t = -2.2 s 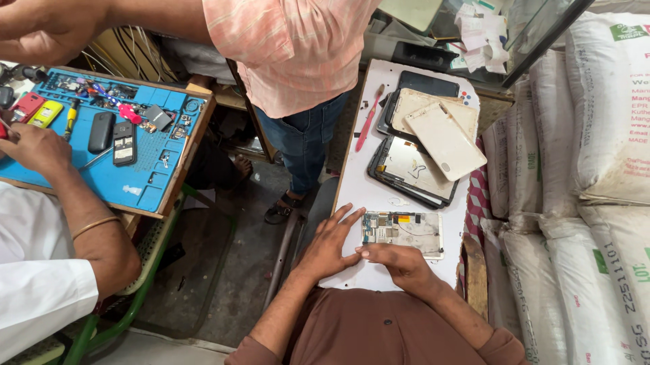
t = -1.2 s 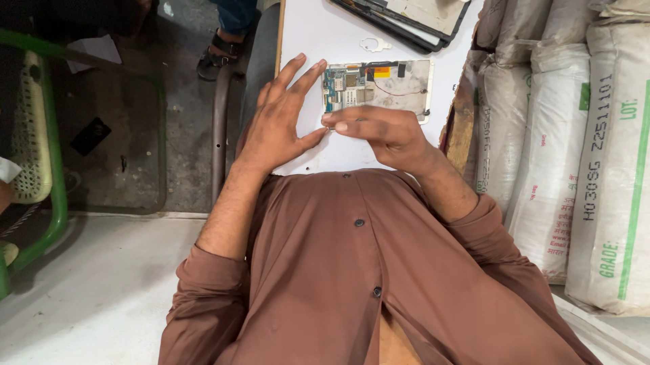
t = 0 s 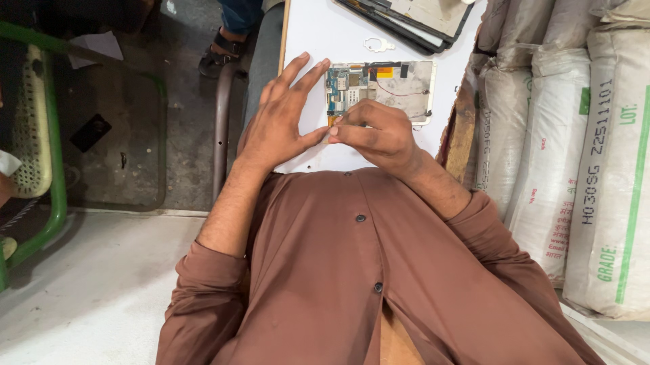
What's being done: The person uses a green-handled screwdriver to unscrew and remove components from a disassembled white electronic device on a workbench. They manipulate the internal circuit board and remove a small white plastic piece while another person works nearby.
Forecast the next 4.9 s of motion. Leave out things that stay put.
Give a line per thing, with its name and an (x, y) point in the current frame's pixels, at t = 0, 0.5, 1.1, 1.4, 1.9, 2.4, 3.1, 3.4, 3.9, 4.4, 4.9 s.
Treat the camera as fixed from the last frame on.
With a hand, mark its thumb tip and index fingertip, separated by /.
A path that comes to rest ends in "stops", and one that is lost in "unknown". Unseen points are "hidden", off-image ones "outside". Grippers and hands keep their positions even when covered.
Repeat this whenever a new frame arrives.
green and black screwdriver: hidden (339, 132) (350, 142) (350, 148) (344, 135) (342, 144) (333, 144) (339, 152) (338, 149) (337, 146) (342, 140)
opened white tablet with exposed circuit board: (381, 92) (375, 94) (374, 98) stops
left hand: (331, 131)/(324, 64) (328, 131)/(322, 65) (329, 134)/(321, 68) (329, 135)/(321, 68) (327, 134)/(321, 67) (330, 135)/(321, 67) (328, 137)/(320, 68) (328, 137)/(320, 67) (329, 135)/(319, 68) (329, 134)/(318, 72) (322, 135)/(312, 96)
right hand: (331, 138)/(331, 133) (346, 140)/(332, 143) (348, 145)/(343, 147) (345, 155)/(340, 156) (343, 136)/(345, 128) (342, 153)/(333, 154) (334, 159)/(320, 163) (332, 159)/(323, 160) (343, 144)/(329, 147) (335, 155)/(328, 155) (334, 152)/(331, 148)

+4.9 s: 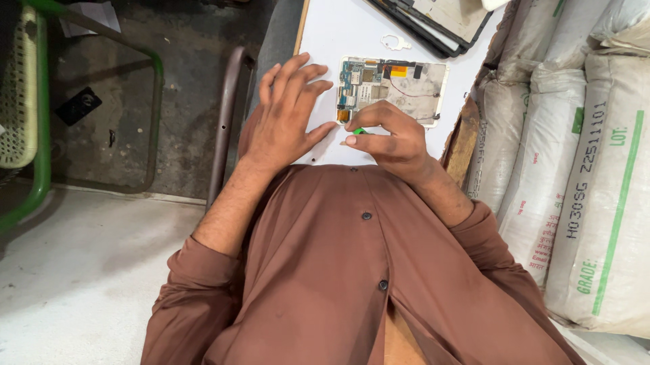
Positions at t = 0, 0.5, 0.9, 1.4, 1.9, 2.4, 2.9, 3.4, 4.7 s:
green and black screwdriver: (359, 132) (357, 130) (357, 130) (358, 123) (354, 124) (354, 124) (355, 123) (356, 123) (368, 119)
left hand: (332, 127)/(328, 86) (329, 121)/(327, 108) (331, 126)/(327, 122) (327, 126)/(326, 126) (329, 129)/(328, 130) (334, 136)/(331, 125) (331, 133)/(330, 129) (332, 134)/(331, 129) (338, 131)/(338, 122)
right hand: (348, 143)/(348, 138) (356, 142)/(353, 140) (361, 134)/(351, 134) (355, 138)/(353, 129) (352, 134)/(351, 122) (354, 130)/(352, 120) (355, 132)/(353, 121) (349, 145)/(351, 127) (372, 127)/(377, 110)

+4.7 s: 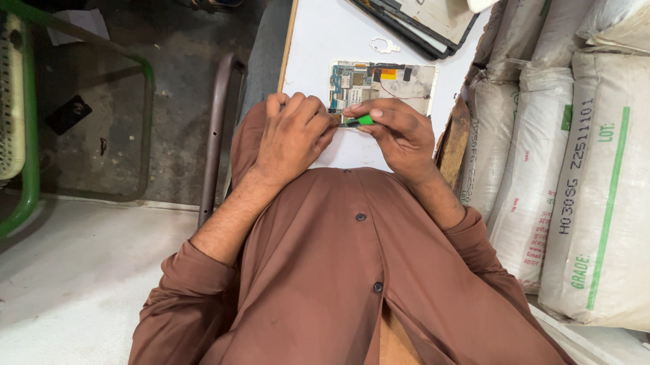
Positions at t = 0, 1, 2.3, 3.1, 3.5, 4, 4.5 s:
green and black screwdriver: (363, 121) (451, 99) (449, 110) (446, 114) (439, 122) (442, 119) (442, 109)
opened white tablet with exposed circuit board: (382, 94) (384, 100) (379, 108) stops
left hand: (334, 132)/(333, 123) (355, 109)/(352, 106) (373, 51)/(376, 45) (376, 49)/(375, 43) (368, 49)/(363, 44) (374, 49)/(378, 43) (378, 58)/(378, 51)
right hand: (367, 128)/(371, 112) (457, 103)/(487, 85) (448, 112)/(472, 96) (453, 118)/(471, 99) (439, 118)/(462, 103) (446, 119)/(469, 104) (444, 110)/(467, 94)

